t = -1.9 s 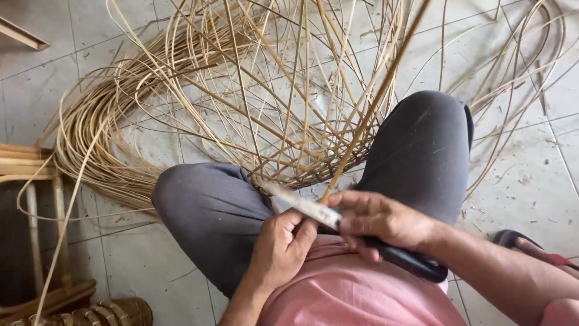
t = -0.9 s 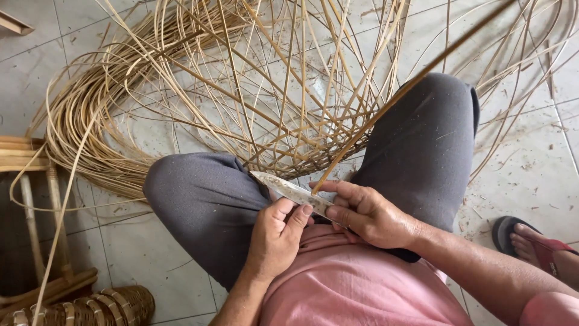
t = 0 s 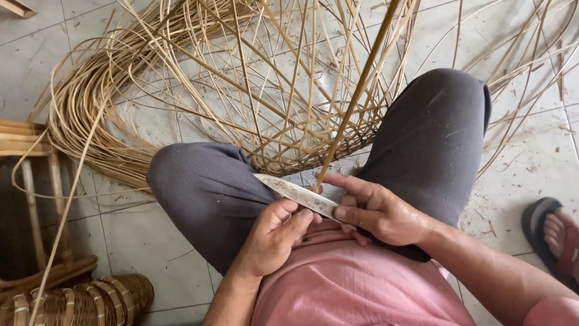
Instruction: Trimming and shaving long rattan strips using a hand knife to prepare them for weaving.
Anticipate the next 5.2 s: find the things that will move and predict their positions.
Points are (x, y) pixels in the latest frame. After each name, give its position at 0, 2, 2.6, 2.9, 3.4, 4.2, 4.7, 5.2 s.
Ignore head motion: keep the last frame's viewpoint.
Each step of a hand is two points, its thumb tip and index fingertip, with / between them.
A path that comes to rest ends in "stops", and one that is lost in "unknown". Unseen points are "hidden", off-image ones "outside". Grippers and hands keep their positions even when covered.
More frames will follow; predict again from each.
knife with black handle: (342, 216) (389, 140) (375, 129) (359, 203) (374, 188) (414, 125) (392, 118) (378, 153)
long brown rattan strip: (358, 93) (389, 139) (406, 96) (407, 97) (382, 90) (398, 110) (428, 62) (408, 105)
left hand: (308, 215)/(316, 222) (332, 216)/(325, 222) (324, 215)/(326, 223) (319, 209)/(327, 208) (327, 207)/(330, 213) (321, 206)/(324, 203) (340, 190)/(339, 179) (349, 135)/(342, 141)
right hand: (341, 214)/(321, 177) (394, 141)/(383, 155) (382, 129)/(368, 139) (358, 190)/(329, 167) (374, 169)/(352, 153) (410, 124)/(390, 104) (400, 114)/(381, 124) (388, 143)/(375, 160)

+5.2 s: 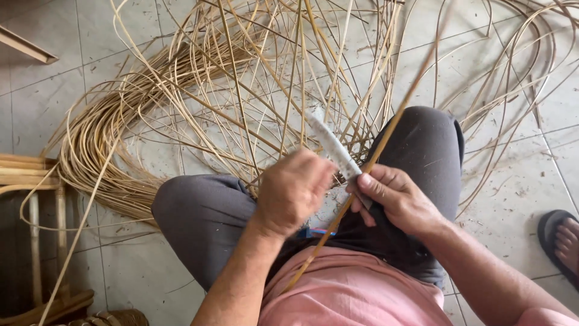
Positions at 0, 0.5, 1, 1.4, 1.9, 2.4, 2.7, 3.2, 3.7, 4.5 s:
knife with black handle: (360, 184) (354, 203) (365, 189) (387, 142) (372, 207) (364, 220) (368, 207) (378, 180) (358, 235) (399, 178)
long brown rattan strip: (385, 140) (372, 145) (387, 163) (416, 110) (379, 171) (411, 154) (407, 121) (403, 97) (425, 92) (404, 131)
left hand: (331, 168)/(325, 174) (215, 120)/(233, 127) (52, 74)/(70, 82) (323, 226)/(327, 227) (323, 232)/(322, 234) (320, 226)/(324, 221) (319, 221)/(321, 222) (323, 230)/(326, 235) (319, 232)/(328, 230) (319, 239)/(322, 246)
right hand: (368, 175)/(358, 190) (349, 196)/(345, 218) (371, 188)/(360, 194) (393, 143)/(379, 151) (377, 195)/(356, 169) (357, 214)/(332, 200) (372, 196)/(352, 184) (377, 181)/(357, 164) (354, 217)/(335, 209) (398, 170)/(385, 152)

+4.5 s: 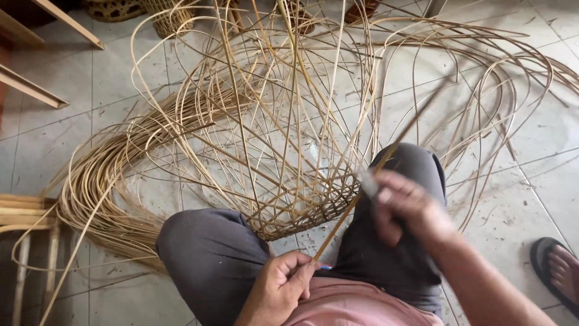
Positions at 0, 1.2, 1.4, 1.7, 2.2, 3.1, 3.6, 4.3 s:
knife with black handle: (382, 206) outside (485, 171) (344, 268) (342, 269) (369, 213) (356, 272) (373, 209)
long brown rattan strip: (382, 165) (348, 115) (358, 116) (365, 122) (370, 156) (360, 144) (346, 147) (357, 140)
left hand: (314, 269)/(318, 276) (299, 264)/(303, 268) (301, 264)/(305, 266) (301, 262)/(308, 260) (306, 269)/(314, 268) (303, 269)/(309, 274) (302, 266)/(310, 268) (301, 271)/(305, 275)
right hand: (381, 199)/(368, 184) (501, 246)/(523, 246) (480, 208)/(449, 196) (343, 267)/(322, 227) (346, 260)/(315, 236) (362, 219)/(338, 188) (342, 247)/(316, 225) (362, 197)/(338, 174)

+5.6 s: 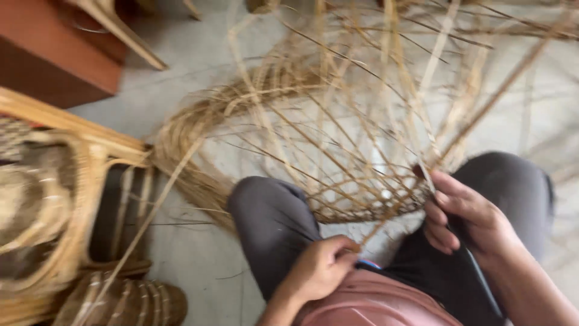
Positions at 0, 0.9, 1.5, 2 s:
knife with black handle: (443, 208) (469, 210) (424, 230) (402, 251)
long brown rattan strip: (461, 134) (473, 161) (492, 127) (503, 134)
left hand: (351, 259)/(358, 256) (351, 260)/(354, 265) (360, 258)/(366, 249) (363, 248)/(370, 245)
right hand: (444, 200)/(427, 175) (457, 211)/(438, 187) (428, 225)/(413, 203) (398, 256)/(388, 224)

